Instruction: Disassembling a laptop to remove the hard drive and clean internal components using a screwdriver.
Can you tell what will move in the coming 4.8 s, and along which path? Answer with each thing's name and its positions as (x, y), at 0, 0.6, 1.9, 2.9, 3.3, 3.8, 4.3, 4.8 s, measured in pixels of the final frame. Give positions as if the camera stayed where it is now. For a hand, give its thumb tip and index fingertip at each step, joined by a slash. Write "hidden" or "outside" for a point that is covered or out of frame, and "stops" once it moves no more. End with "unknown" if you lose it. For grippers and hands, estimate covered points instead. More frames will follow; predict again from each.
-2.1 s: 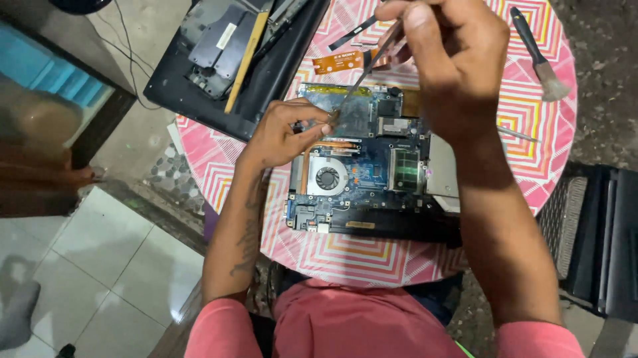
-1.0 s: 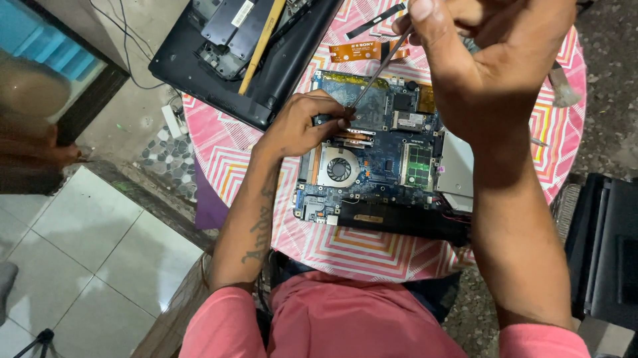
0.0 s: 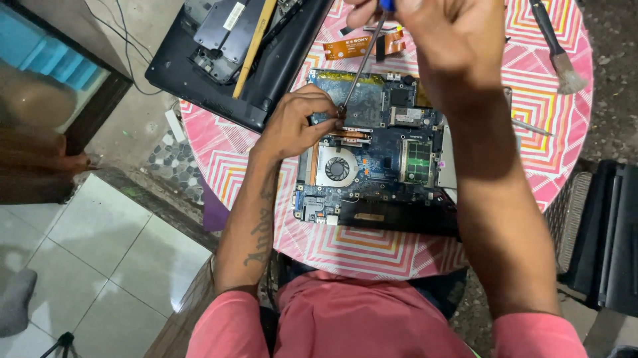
long blue-handled screwdriver: (375, 38) (392, 20) (345, 45) (382, 47) (385, 45) (431, 44) (443, 46) (572, 187)
left hand: (338, 123)/(333, 124) (347, 118)/(352, 97) (348, 104)/(340, 105) (349, 110)/(341, 99) (347, 108)/(344, 102) (329, 110)/(337, 106) (330, 129)/(335, 126) (327, 127)/(331, 125)
right hand: (379, 4)/(354, 13) (383, 46)/(356, 61) (348, 85)/(347, 88) (350, 88)/(344, 86) (348, 85)/(338, 82) (378, 73)/(377, 93) (391, 74)/(391, 101) (523, 176)/(504, 191)

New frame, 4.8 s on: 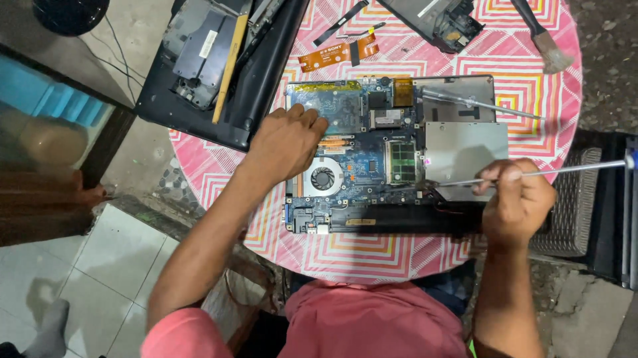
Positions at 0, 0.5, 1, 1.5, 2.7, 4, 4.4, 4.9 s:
long blue-handled screwdriver: (558, 171) (578, 200) (576, 202) (570, 202) (580, 204) (567, 207) (571, 208) (577, 208)
copper heat pipe heatsink: (324, 143) (324, 143) (324, 143) (324, 143) (324, 143) (292, 129) (284, 114) (334, 22)
left hand: (310, 136)/(313, 134) (327, 134)/(305, 140) (318, 141)/(305, 146) (313, 138)/(315, 128) (394, 55)/(388, 67) (291, 137)/(289, 138) (287, 124)/(281, 121) (325, 26)/(322, 26)
right hand: (507, 165)/(491, 181) (519, 193)/(497, 200) (517, 193)/(489, 200) (513, 193)/(488, 197) stops

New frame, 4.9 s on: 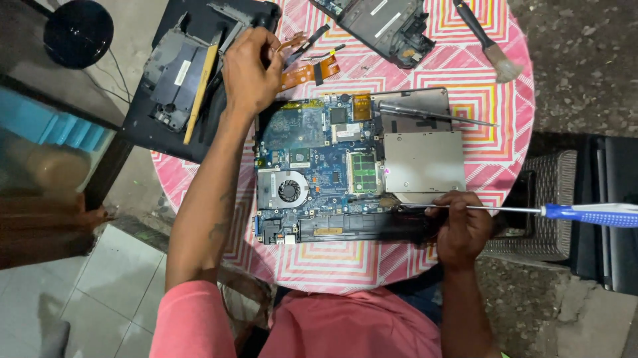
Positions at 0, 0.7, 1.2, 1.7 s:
copper heat pipe heatsink: (286, 50) (292, 75) stops
left hand: (276, 54)/(272, 55) (314, 117)/(313, 110) (337, 141)/(330, 127) (327, 144)/(332, 126)

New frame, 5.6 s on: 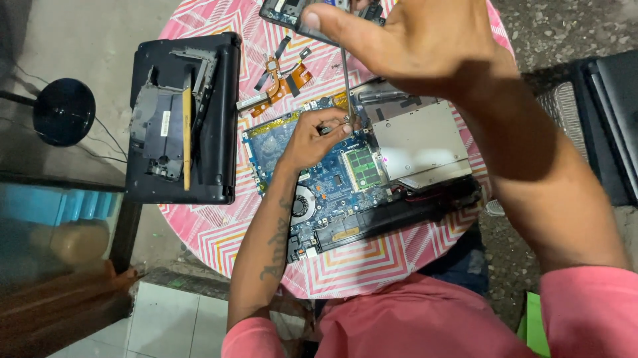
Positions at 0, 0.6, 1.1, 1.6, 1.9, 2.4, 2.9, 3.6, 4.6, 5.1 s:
long blue-handled screwdriver: (345, 65) (337, 34) (350, 48) (361, 43) (377, 45) (365, 47) (350, 50) (350, 48) (408, 15) (565, 99)
left hand: (354, 129)/(358, 125) (351, 128)/(344, 128) (361, 133)/(348, 121) (353, 126)/(353, 124) (353, 126)/(355, 122) (357, 130)/(346, 125) (355, 124)/(347, 129) (354, 123)/(344, 128) (344, 125)/(347, 123) (329, 103)/(330, 97)
right hand: (308, 15)/(361, 36) (338, 80)/(339, 54) (337, 92)/(341, 83) (336, 90)/(341, 84) (337, 90)/(337, 87) (336, 91)/(327, 92) (334, 95)/(328, 101) (336, 99)/(333, 102) (363, 70)/(361, 85) (464, 105)/(456, 110)

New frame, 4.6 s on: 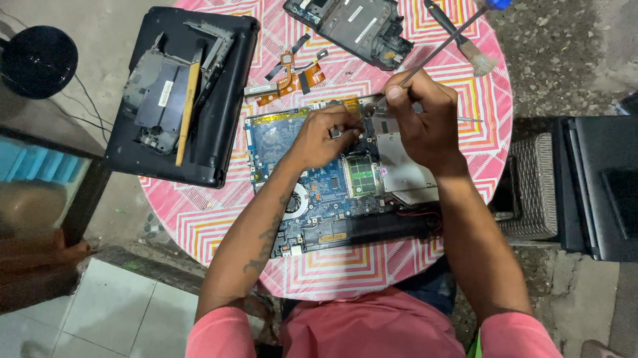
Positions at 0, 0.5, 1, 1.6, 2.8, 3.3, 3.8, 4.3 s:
long blue-handled screwdriver: (447, 42) (565, 148) (552, 186) (529, 180) (528, 169) stops
small wireless card with white label: hidden (343, 135) (343, 135) (340, 134) (299, 84) (294, 79) stops
left hand: (354, 133)/(357, 132) (341, 109)/(344, 104) (335, 82)/(343, 77) (347, 145)/(342, 128) (306, 85)/(304, 79) (336, 134)/(338, 131) (339, 128)/(339, 130) (330, 102)/(332, 107)
right hand: (394, 83)/(386, 97) (473, 136)/(464, 139) (491, 162)/(480, 158) (472, 166)/(458, 163) (475, 160)/(452, 167) (480, 162)/(462, 163) (480, 162)/(463, 165) (474, 160)/(458, 168)

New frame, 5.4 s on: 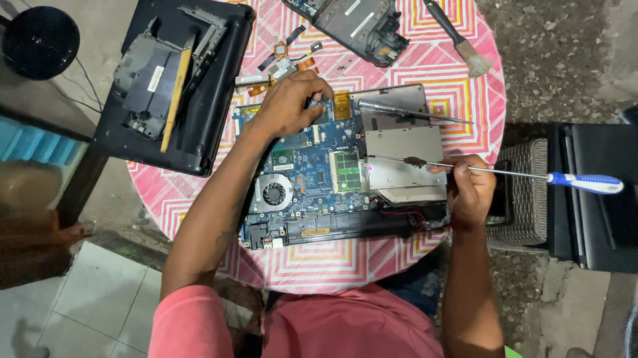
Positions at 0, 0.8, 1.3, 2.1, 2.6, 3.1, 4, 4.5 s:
long blue-handled screwdriver: (513, 173) (512, 173) (514, 174) (514, 172) (514, 173) (513, 173) (506, 171) (498, 171)
left hand: (323, 107)/(329, 99) (321, 108)/(321, 108) (319, 90)/(325, 96) (323, 107)/(326, 111) (319, 84)/(322, 90) (332, 98)/(337, 91) (260, 150)/(266, 136) (276, 206)/(270, 196)

